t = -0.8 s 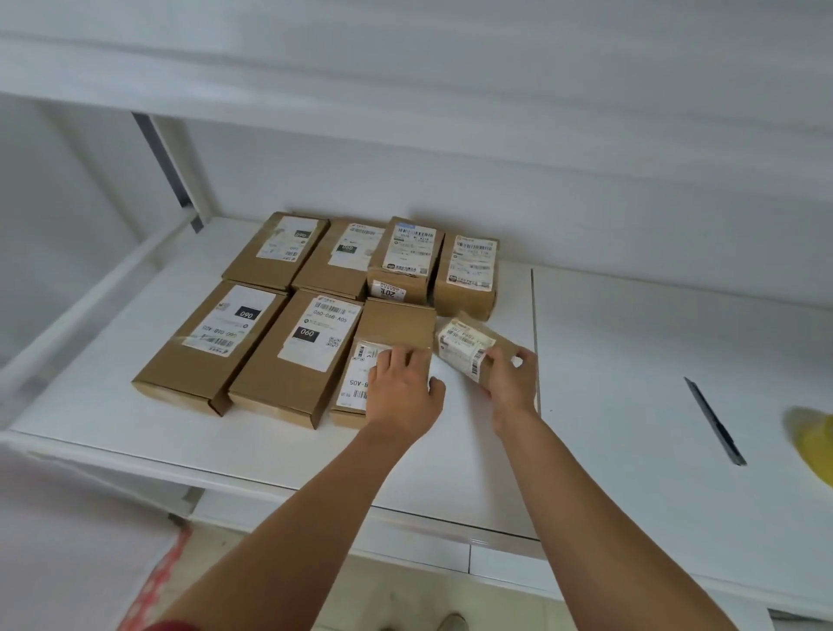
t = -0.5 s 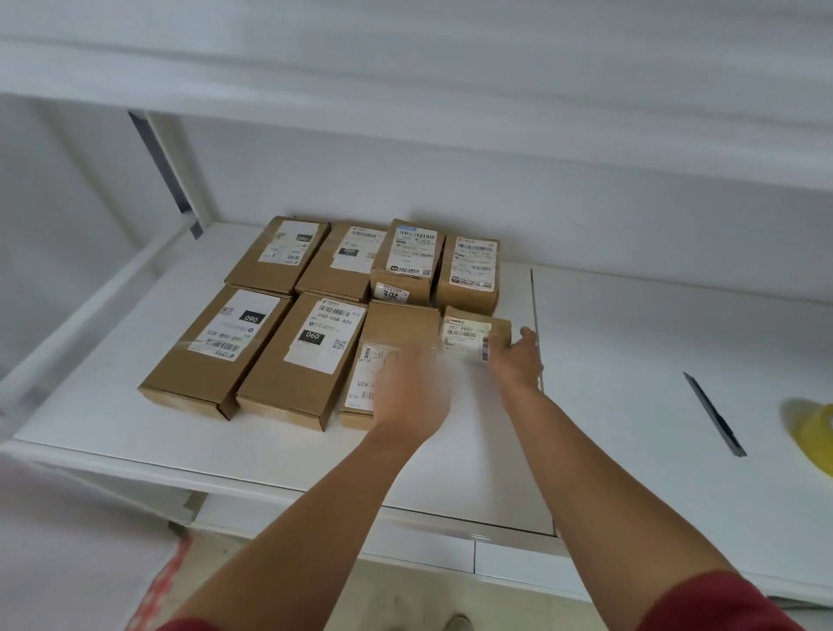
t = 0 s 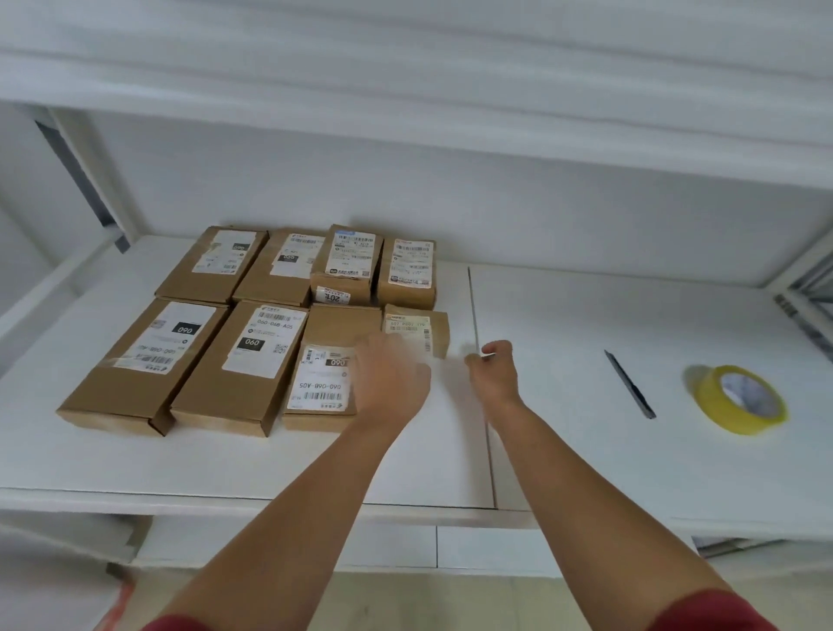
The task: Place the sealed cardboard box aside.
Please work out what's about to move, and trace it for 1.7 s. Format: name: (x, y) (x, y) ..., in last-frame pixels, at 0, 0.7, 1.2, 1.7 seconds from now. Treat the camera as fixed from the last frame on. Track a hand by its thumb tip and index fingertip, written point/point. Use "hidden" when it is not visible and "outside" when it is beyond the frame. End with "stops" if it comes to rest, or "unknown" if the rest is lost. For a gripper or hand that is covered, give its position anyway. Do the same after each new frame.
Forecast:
black utility knife: (630, 384) (658, 390) (633, 383) (729, 419)
yellow tape roll: (739, 398) (815, 406) outside outside
left hand: (414, 362)/(398, 352) (675, 423)/(663, 416) (653, 400)/(614, 402) (743, 439)/(712, 445)
right hand: (473, 357)/(480, 351) (746, 406)/(742, 397) (801, 444)/(784, 426) (832, 449)/(820, 426)

